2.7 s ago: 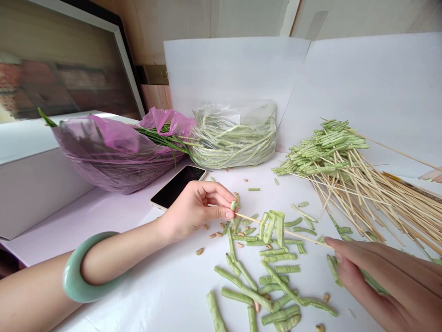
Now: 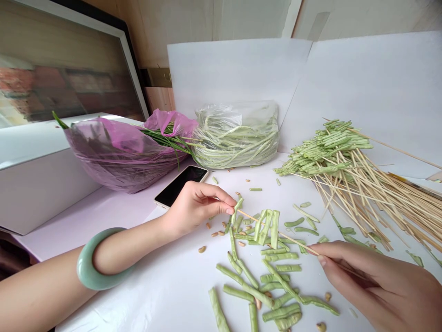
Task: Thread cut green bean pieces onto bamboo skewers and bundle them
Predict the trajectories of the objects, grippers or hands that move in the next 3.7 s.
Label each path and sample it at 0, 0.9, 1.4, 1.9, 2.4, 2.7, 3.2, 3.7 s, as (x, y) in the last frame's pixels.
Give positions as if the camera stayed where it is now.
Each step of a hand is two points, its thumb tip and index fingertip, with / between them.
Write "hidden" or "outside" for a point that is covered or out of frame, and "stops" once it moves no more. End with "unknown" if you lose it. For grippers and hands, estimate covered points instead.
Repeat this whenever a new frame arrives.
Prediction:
bamboo skewer with green bean pieces: (276, 231) (297, 204) (291, 213) (284, 223) (281, 226) (280, 228) (275, 232) (276, 226)
left hand: (241, 214)/(237, 209) (244, 253)/(251, 257) (232, 239)/(237, 257) (239, 197)/(234, 192) (239, 206)/(238, 195) (240, 211)/(236, 198) (242, 216)/(238, 202) (243, 211)/(237, 205)
right hand: (330, 262)/(317, 261) (347, 237)/(343, 234) unknown

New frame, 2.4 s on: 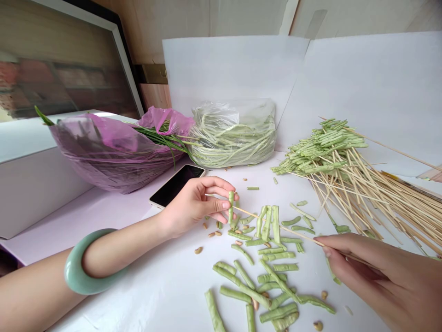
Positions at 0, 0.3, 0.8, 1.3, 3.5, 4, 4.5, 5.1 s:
bamboo skewer with green bean pieces: (278, 225) (277, 227) (272, 232) (273, 226) hidden hidden hidden (280, 224)
slender bent green bean piece: (231, 207) (231, 208) (232, 212) (233, 207) hidden hidden hidden (253, 215)
thick pale green bean piece: (214, 311) (214, 311) (214, 311) (214, 311) (214, 311) (229, 314) (229, 198) (232, 202)
left hand: (236, 206)/(234, 194) (237, 211)/(233, 198) (239, 216)/(235, 202) (240, 210)/(234, 205) outside/(233, 327) (235, 330)/(233, 326) (239, 204)/(235, 200) (241, 212)/(232, 208)
right hand: (331, 250)/(323, 251) (331, 256)/(322, 253) (328, 260)/(316, 259) (327, 259)/(313, 250) unknown

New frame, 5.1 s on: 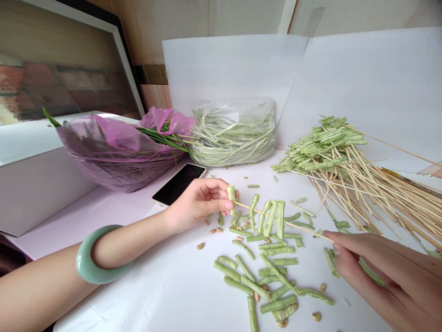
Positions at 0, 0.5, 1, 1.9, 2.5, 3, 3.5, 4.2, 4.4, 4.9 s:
bamboo skewer with green bean pieces: (280, 219) (278, 221) (266, 234) (258, 240) (274, 219) (271, 219) (271, 220) (270, 223) (269, 224) (262, 231)
slender bent green bean piece: (253, 211) (251, 214) (249, 227) (244, 235) (256, 214) (254, 214) (253, 216) (251, 217) (252, 217) (245, 226)
thick pale green bean piece: (232, 198) (232, 199) (238, 218) (237, 227) (251, 210) (249, 211) (248, 212) (247, 213) (247, 213) (240, 222)
short green bean piece: hidden hidden hidden hidden (218, 205) (232, 199) (231, 201) (232, 205) (232, 206) (235, 219)
left hand: (241, 207)/(232, 205) (240, 215)/(232, 208) (242, 232)/(235, 227) (244, 242)/(238, 236) (216, 208)/(214, 211) (229, 205)/(230, 210) (233, 206)/(231, 209) (235, 209)/(231, 211) (237, 213)/(233, 211) (239, 228)/(237, 223)
right hand: (341, 250)/(332, 246) (341, 261)/(327, 250) (326, 275)/(314, 255) (321, 279)/(298, 260) (327, 250)/(317, 241) (329, 251)/(317, 242) (327, 253)/(318, 244) (325, 255)/(314, 241) (323, 253)/(314, 239) (311, 254)/(303, 254)

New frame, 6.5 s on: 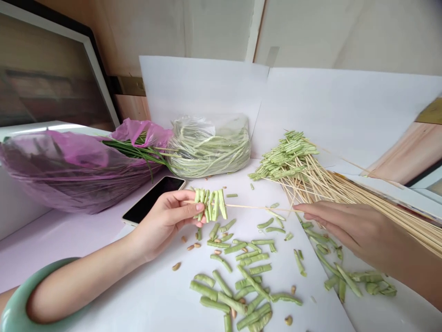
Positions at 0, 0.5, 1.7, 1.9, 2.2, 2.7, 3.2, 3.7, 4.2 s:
bamboo skewer with green bean pieces: (228, 206) (313, 175) (299, 178) (302, 182) (303, 182) (307, 186) (325, 191) (332, 169) (341, 140)
left hand: (208, 205)/(207, 204) (206, 201)/(208, 195) (212, 214)/(213, 207) (211, 214)/(211, 207) (211, 215)/(210, 207) (210, 219)/(210, 210) (211, 219)/(209, 209) (211, 222)/(209, 211) (210, 224)/(209, 212)
right hand: (324, 210)/(305, 209) (352, 182)/(349, 189) (333, 176)/(332, 173) (321, 175)/(317, 170) (309, 182)/(305, 177) (314, 188)/(314, 186) (352, 183)/(355, 187) unknown

